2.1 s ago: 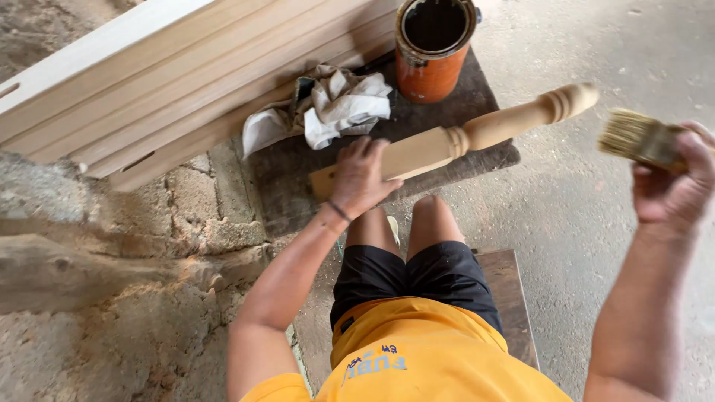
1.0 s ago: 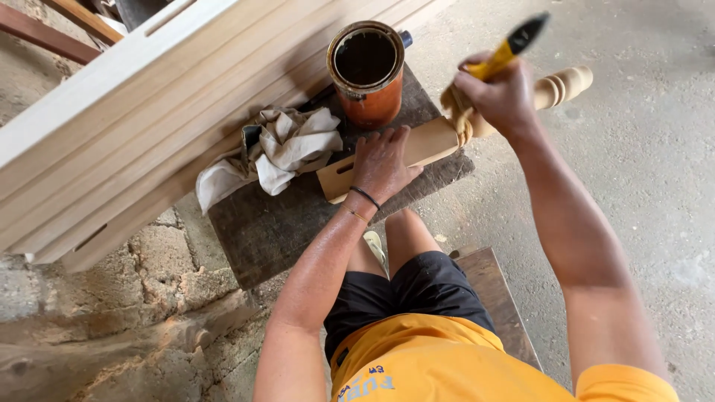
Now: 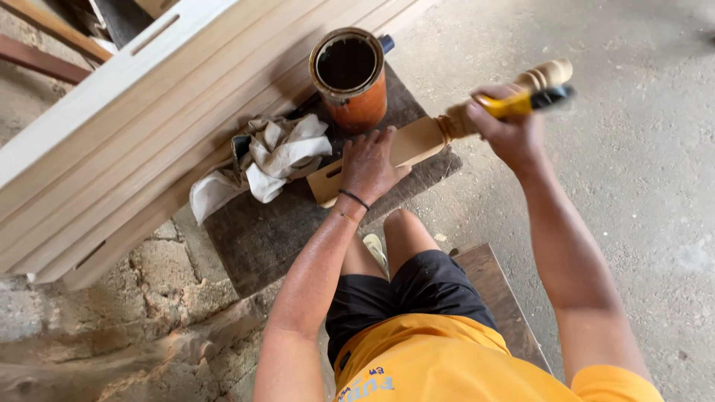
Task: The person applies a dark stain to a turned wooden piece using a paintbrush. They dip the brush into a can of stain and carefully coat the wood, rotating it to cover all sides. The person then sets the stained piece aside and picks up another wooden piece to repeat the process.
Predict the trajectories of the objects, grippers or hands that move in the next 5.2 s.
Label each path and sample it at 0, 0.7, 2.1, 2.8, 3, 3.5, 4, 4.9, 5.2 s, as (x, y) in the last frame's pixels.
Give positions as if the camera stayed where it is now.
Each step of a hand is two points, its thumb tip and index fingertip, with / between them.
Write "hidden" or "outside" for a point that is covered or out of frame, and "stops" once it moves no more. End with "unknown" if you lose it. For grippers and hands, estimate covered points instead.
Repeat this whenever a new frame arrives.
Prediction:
yellow-handled paintbrush: (507, 107) (540, 72) (544, 88) (504, 124) (543, 105) (578, 59) (576, 7) (581, 7) (636, 26)
right hand: (465, 104)/(471, 95) (513, 72)/(519, 67) (508, 91)/(522, 80) (474, 126)/(485, 113) (503, 106)/(514, 100) (549, 70)/(549, 70) (542, 21)/(545, 25) (546, 26)/(555, 25) (597, 32)/(605, 36)

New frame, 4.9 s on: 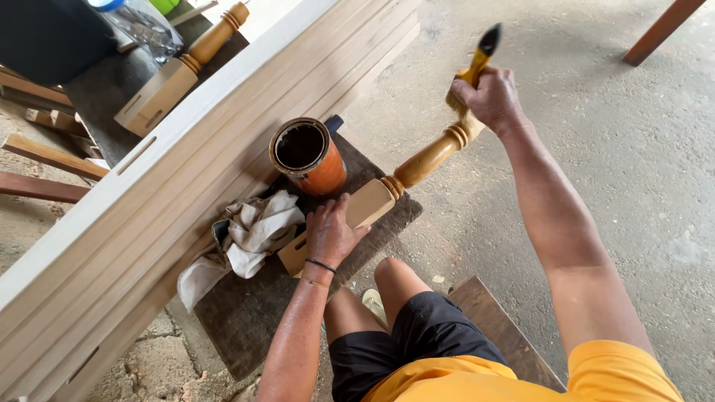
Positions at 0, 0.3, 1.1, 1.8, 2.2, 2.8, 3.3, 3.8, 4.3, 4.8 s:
yellow-handled paintbrush: (474, 70) (520, 76) (521, 109) (527, 148) (529, 127) (514, 174) (506, 169) (511, 151) (497, 181) (495, 159)
right hand: (452, 88)/(459, 86) (493, 85)/(501, 86) (493, 108)/(498, 110) (505, 141)/(512, 146) (501, 117)/(505, 119) (490, 168)/(495, 169) (485, 161)/(487, 162) (488, 143)/(491, 141) (477, 174)/(482, 172) (474, 150)/(478, 150)

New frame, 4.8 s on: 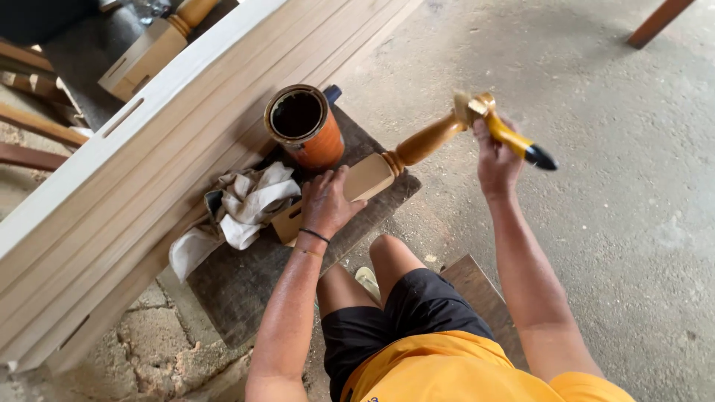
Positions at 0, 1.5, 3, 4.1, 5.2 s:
turned wooden leg: (391, 164) (405, 175) stops
yellow-handled paintbrush: (500, 132) (453, 149) (429, 151) (437, 145) (436, 173)
left hand: (366, 205)/(345, 169) (383, 216)/(361, 178) stops
right hand: (480, 123)/(484, 123) (427, 158)/(431, 144) (406, 156)/(409, 142) (413, 151)/(415, 136) (425, 170)/(422, 162)

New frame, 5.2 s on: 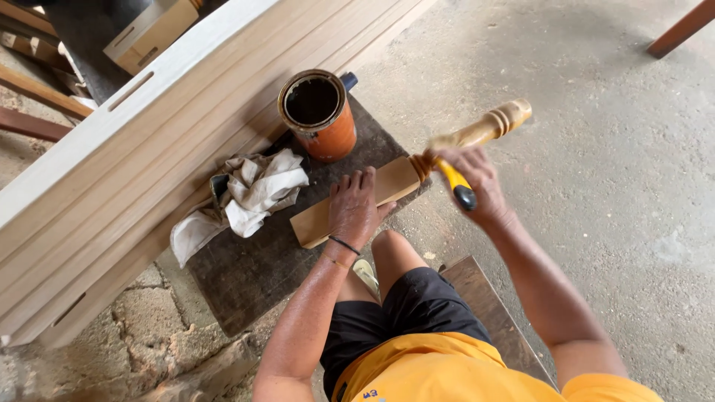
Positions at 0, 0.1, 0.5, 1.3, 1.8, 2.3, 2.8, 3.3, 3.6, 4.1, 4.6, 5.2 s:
yellow-handled paintbrush: (450, 174) (452, 175) (529, 126) (465, 165) (552, 99) (537, 104) (547, 67) (563, 100) (562, 66) (571, 100) (578, 93) (566, 101)
left hand: (394, 209)/(370, 171) (394, 209)/(369, 170) (396, 209)/(370, 170) (395, 209)/(370, 169) (396, 210)/(371, 171) (396, 208)/(372, 169) (397, 208)/(372, 168) (393, 207)/(371, 167) (395, 208)/(371, 168) (394, 209)/(371, 169) (394, 209)/(372, 170) (390, 210)/(379, 190)
right hand: (439, 169)/(436, 162) (430, 171)/(433, 157) (503, 123)/(516, 111) (452, 166)/(454, 160) (524, 95)/(537, 90) (510, 111)/(518, 108) (519, 81)/(523, 79) (534, 102)/(542, 102) (526, 68)/(535, 86) (552, 97)/(553, 111) (548, 99)/(552, 105) (533, 99)/(540, 94)

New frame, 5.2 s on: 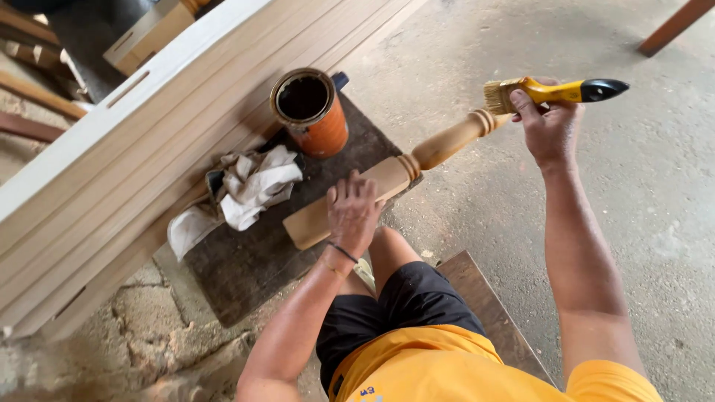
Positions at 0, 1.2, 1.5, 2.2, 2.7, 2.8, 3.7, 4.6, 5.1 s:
turned wooden leg: (408, 168) (396, 163) (398, 162) (397, 163) (403, 163) (404, 163) (410, 152) stops
yellow-handled paintbrush: (547, 93) (284, 86) (286, 53) (320, 35) (510, 92) (505, 106) (453, 132) (468, 138) (471, 125)
left hand: (382, 203)/(370, 183) (381, 193)/(361, 161) (383, 194)/(360, 162) (385, 196)/(362, 162) (386, 195)/(363, 164) (386, 195)/(364, 163) (399, 187)/(374, 152) stops
right hand: (516, 92)/(523, 87) (298, 118)/(307, 110) (279, 73)/(277, 75) (313, 23)/(313, 37) (480, 93)/(492, 82) (468, 108)/(479, 95) (420, 136)/(424, 124) (438, 146)/(440, 132) (439, 128)/(445, 113)

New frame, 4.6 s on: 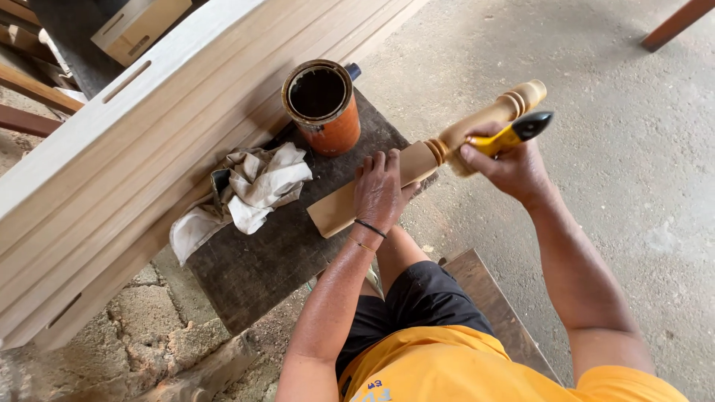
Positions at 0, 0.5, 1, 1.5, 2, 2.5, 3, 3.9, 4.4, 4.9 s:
yellow-handled paintbrush: (497, 142) (498, 127) (515, 90) (486, 135) (546, 113) (563, 101) (521, 158) (532, 136) (579, 72) (542, 59)
right hand: (464, 150)/(467, 135) (464, 130)/(470, 113) (489, 93)/(496, 82) (459, 143)/(462, 122) (512, 109)/(526, 103) (532, 93)/(540, 96) (496, 148)/(506, 140) (506, 131)/(515, 125) (545, 69)/(557, 68) (510, 78)/(517, 80)

